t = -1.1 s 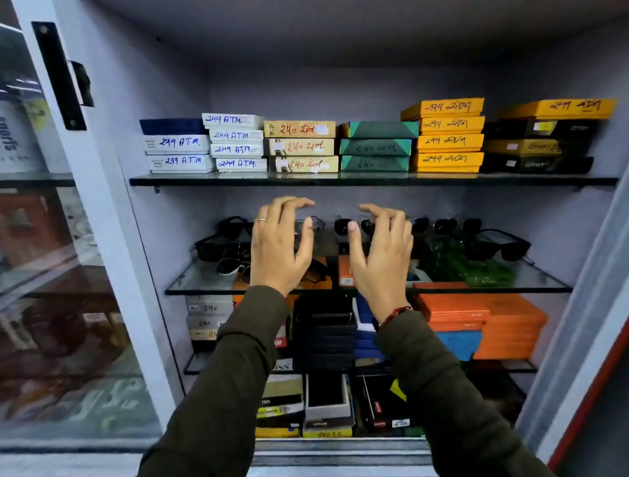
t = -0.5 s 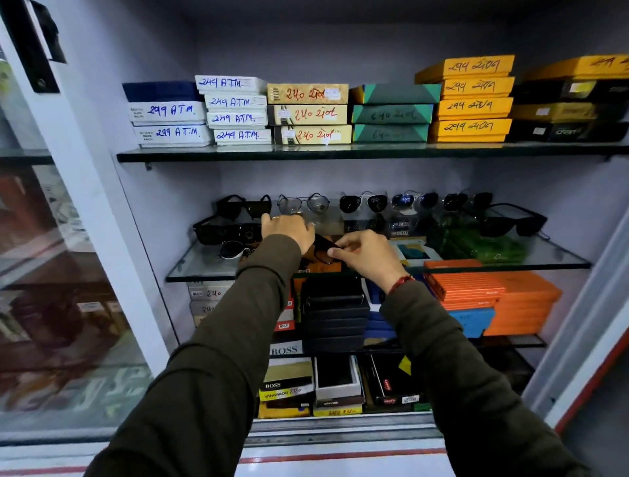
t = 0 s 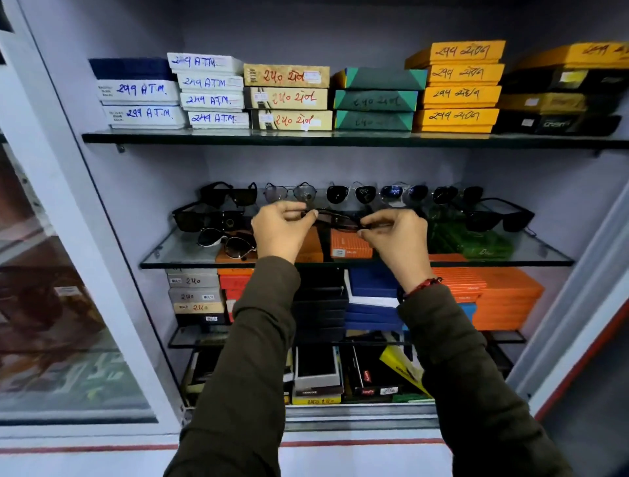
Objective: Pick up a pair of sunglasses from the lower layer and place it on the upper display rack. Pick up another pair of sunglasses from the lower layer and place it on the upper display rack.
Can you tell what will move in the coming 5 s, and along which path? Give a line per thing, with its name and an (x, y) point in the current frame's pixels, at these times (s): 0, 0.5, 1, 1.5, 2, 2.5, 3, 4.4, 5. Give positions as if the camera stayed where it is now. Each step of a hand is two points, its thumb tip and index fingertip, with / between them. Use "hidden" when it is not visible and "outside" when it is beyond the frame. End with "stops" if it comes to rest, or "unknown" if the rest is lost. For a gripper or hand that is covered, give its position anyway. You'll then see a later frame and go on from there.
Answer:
dark brown-tinted sunglasses: (335, 219) (368, 227) (407, 215) (417, 218) (394, 216) stops
black sunglasses: hidden (263, 246) (263, 246) (263, 246) (263, 246) (263, 246) (254, 246) (351, 213) (354, 215)
left hand: (314, 211)/(304, 207) (339, 218)/(331, 222) (379, 200)/(375, 202) (389, 217)/(391, 212) (366, 205)/(362, 195) (249, 208)/(247, 203) (237, 221)/(236, 221) (318, 206)/(320, 211) (324, 210)/(327, 211)
right hand: (361, 231)/(362, 222) (402, 216)/(402, 219) (447, 206)/(443, 205) (453, 216)/(451, 212) (422, 207)/(423, 206) (304, 232)/(309, 233) (267, 250)/(272, 248) (383, 205)/(381, 207) (380, 215)/(379, 213)

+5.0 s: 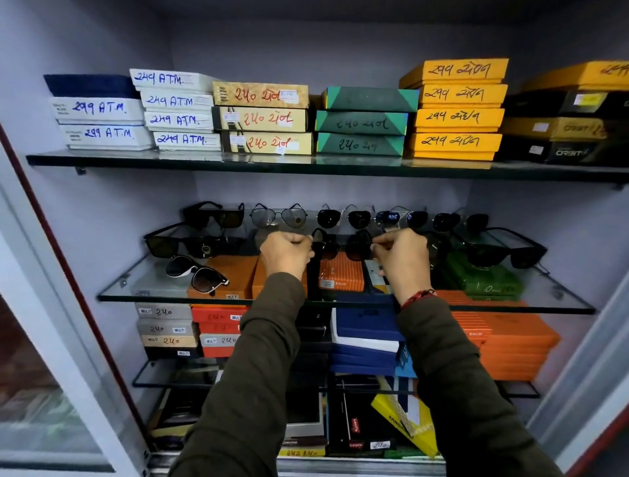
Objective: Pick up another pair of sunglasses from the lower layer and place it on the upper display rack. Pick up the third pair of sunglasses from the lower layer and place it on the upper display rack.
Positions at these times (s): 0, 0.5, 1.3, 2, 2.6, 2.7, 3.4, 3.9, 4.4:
silver-rimmed sunglasses: (195, 273) (195, 273) (205, 271) (263, 259) (265, 250) (267, 246) (270, 247) (279, 247) (279, 247)
left hand: (311, 239)/(313, 241) (261, 227)/(258, 226) (187, 238)/(183, 248) (230, 255)/(227, 241) (230, 234)/(227, 235) (231, 236)/(228, 233) (235, 244)/(236, 232) (285, 258)/(287, 231) (287, 258)/(290, 226)
right hand: (372, 246)/(372, 243) (328, 250)/(326, 252) (229, 285)/(233, 278) (307, 240)/(310, 243) (306, 236)/(302, 235) (308, 239)/(305, 234) (305, 238)/(305, 231) (338, 260)/(339, 236) (360, 259)/(367, 228)

